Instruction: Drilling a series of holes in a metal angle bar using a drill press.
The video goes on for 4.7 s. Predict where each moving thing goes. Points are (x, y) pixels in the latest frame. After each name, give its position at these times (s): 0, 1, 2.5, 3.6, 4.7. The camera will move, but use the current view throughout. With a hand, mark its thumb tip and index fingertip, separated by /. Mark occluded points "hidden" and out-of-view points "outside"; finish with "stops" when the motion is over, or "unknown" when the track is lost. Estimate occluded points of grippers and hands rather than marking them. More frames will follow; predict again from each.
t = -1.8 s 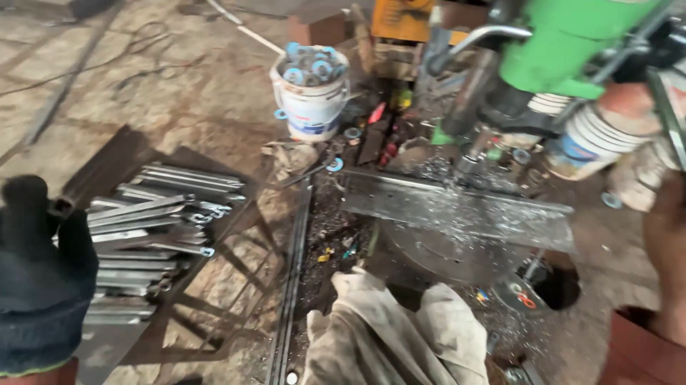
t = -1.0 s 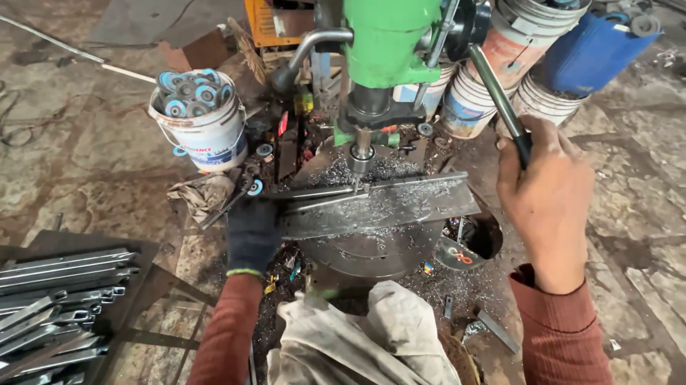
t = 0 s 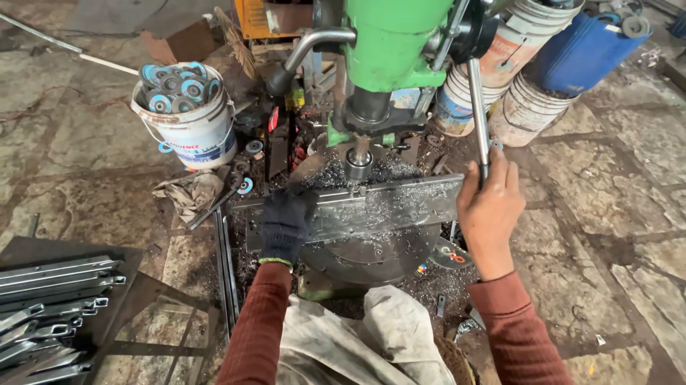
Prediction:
drill press feed lever: (479, 115) (504, 100) (473, 116) (500, 99) (503, 100)
pair of square metal tubes: (313, 198) (307, 199) (315, 195) (309, 194) (301, 208)
left hand: (310, 202)/(312, 197) (291, 208)/(286, 196) (322, 206)/(322, 200) (316, 205)/(312, 196) (266, 215)/(260, 209)
right hand: (475, 162)/(493, 144) (515, 137)/(527, 124) (472, 163)/(488, 144) (510, 143)/(524, 125) (509, 140)/(526, 124)

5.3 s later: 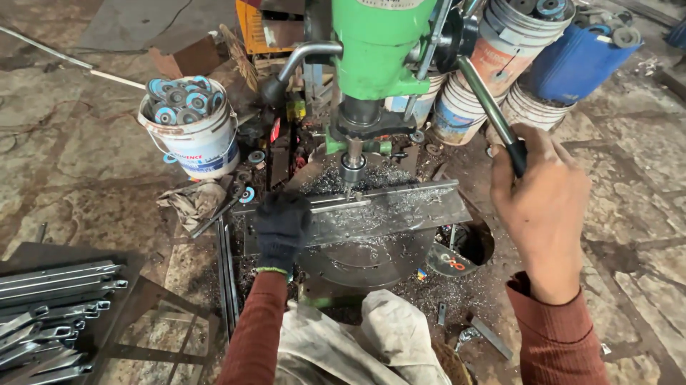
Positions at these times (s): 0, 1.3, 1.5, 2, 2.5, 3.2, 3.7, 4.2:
drill press feed lever: (491, 109) (484, 118) (487, 109) (475, 121) (483, 122) (487, 113) (478, 124) (482, 121)
left hand: (310, 215)/(307, 205) (302, 218)/(298, 207) (290, 220)/(284, 204) (298, 215)/(300, 209) (297, 216)/(303, 205) (324, 216)/(322, 210) stops
right hand: (500, 150)/(513, 135) (493, 165)/(509, 144) (500, 155)/(513, 140) (477, 169)/(493, 150) (490, 163)/(504, 146) (499, 154)/(511, 138) (481, 172)/(497, 152) (489, 164)/(504, 146)

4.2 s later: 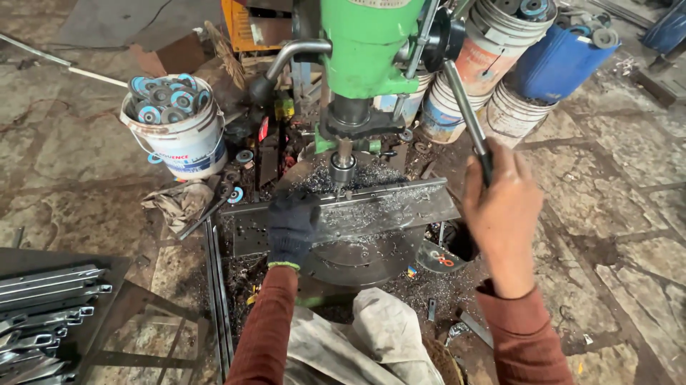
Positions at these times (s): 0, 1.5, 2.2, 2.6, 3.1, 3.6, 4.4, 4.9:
drill press feed lever: (467, 115) (481, 103) (459, 85) (473, 124) (471, 120) (468, 121) (469, 122) (452, 125)
pair of square metal tubes: (307, 201) (236, 236) (264, 228) (289, 235) (297, 217) (292, 214) stops
left hand: (316, 213)/(314, 208) (212, 254)/(205, 250) (350, 246)/(344, 234) (285, 237)/(282, 224) (292, 227)/(290, 214) (289, 222)/(284, 215) stops
right hand: (474, 159)/(489, 140) (490, 147)/(498, 139) (471, 150)/(477, 140) (486, 165)/(502, 147) (480, 165)/(494, 144) (478, 167)/(493, 146) (476, 167)/(492, 147) (453, 176)/(471, 154)

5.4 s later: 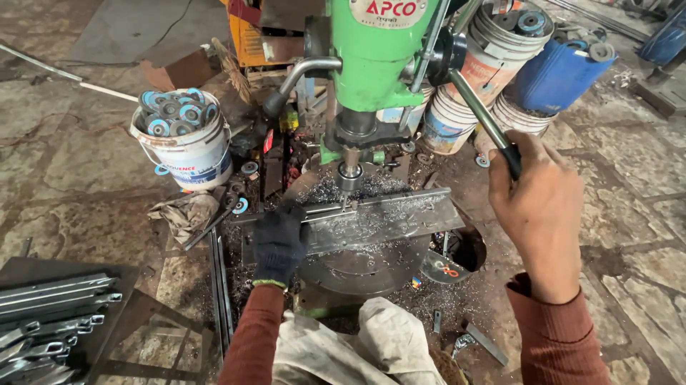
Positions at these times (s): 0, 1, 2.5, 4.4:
drill press feed lever: (483, 118) (480, 117) (458, 138) hidden
pair of square metal tubes: (307, 215) (308, 217) (316, 218) outside
left hand: (307, 226)/(299, 213) (310, 221)/(306, 213) (315, 221)/(315, 217) outside
right hand: (496, 155)/(508, 140) (492, 156)/(502, 138) (454, 180)/(468, 162) unknown

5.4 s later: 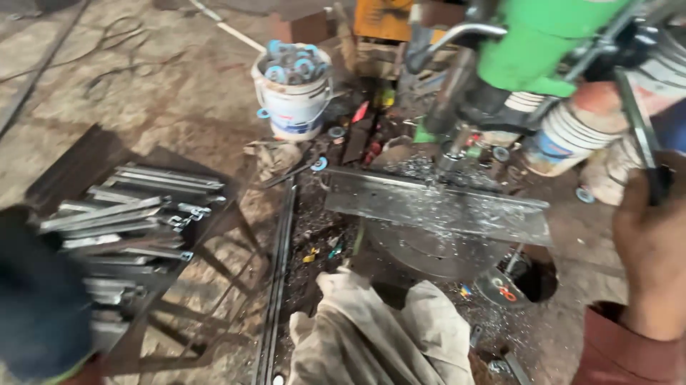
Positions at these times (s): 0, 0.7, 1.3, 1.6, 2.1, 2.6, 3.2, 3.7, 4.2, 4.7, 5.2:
drill press feed lever: (639, 128) (663, 138) (648, 141) (650, 139) (643, 140) (639, 141) (612, 152) (602, 153) (683, 137) (657, 141) (636, 152)
pair of square metal tubes: hidden (362, 190) (382, 185) (390, 186) (398, 192) (402, 193) (401, 194) (402, 196) (400, 194) (403, 193) (406, 194)
left hand: outside/(9, 211) (320, 180)/(313, 175) (349, 179)/(323, 169) (380, 195)/(375, 186) (402, 203)/(402, 192) (405, 203)/(406, 193) (403, 204)/(402, 196) (403, 204)/(402, 196) (386, 201)/(383, 188) (408, 200)/(413, 196) (415, 205)/(416, 200)
right hand: (647, 191)/(660, 179) (656, 194)/(685, 174) (639, 194)/(667, 177) (641, 191)/(672, 172) (642, 197)/(666, 195) (628, 194)/(658, 188) (592, 194)/(606, 198) (579, 192)/(592, 195) (682, 177)/outside (649, 186)/(674, 181) (621, 199)/(641, 193)

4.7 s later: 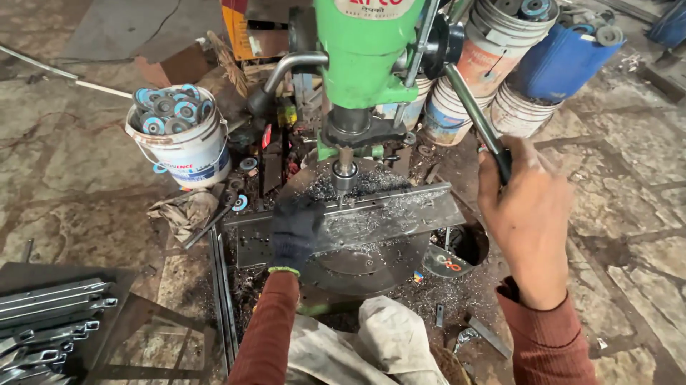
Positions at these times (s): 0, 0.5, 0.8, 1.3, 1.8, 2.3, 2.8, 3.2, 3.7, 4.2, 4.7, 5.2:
drill press feed lever: (477, 115) (471, 124) (457, 125) (453, 127) (480, 105) (483, 106) (479, 111) (476, 116) (474, 123) (473, 125) (484, 116) (479, 118)
pair of square metal tubes: (309, 212) (313, 210) (311, 209) (313, 209) (316, 217) (297, 220) (299, 212) (307, 212) (310, 214) (311, 214) (310, 217) (314, 210)
left hand: (315, 216)/(319, 211) (325, 219)/(325, 213) (323, 210)/(320, 211) (319, 217)/(319, 214) (318, 229)/(312, 219) (280, 228)/(279, 218) (293, 223)/(292, 212) (314, 218)/(313, 209) (317, 219)/(313, 217) (317, 222)/(316, 213) (310, 226)/(307, 214) (322, 217)/(323, 210)
right hand: (484, 156)/(501, 146) (474, 169)/(487, 159) (459, 167)/(471, 154) (447, 167)/(462, 154) (494, 143)/(506, 129) (493, 145)/(505, 134) (488, 148)/(501, 137) (486, 156)/(499, 141) (481, 170)/(496, 153) (479, 170)/(495, 155) (499, 157)/(510, 142) (489, 164)/(502, 145)

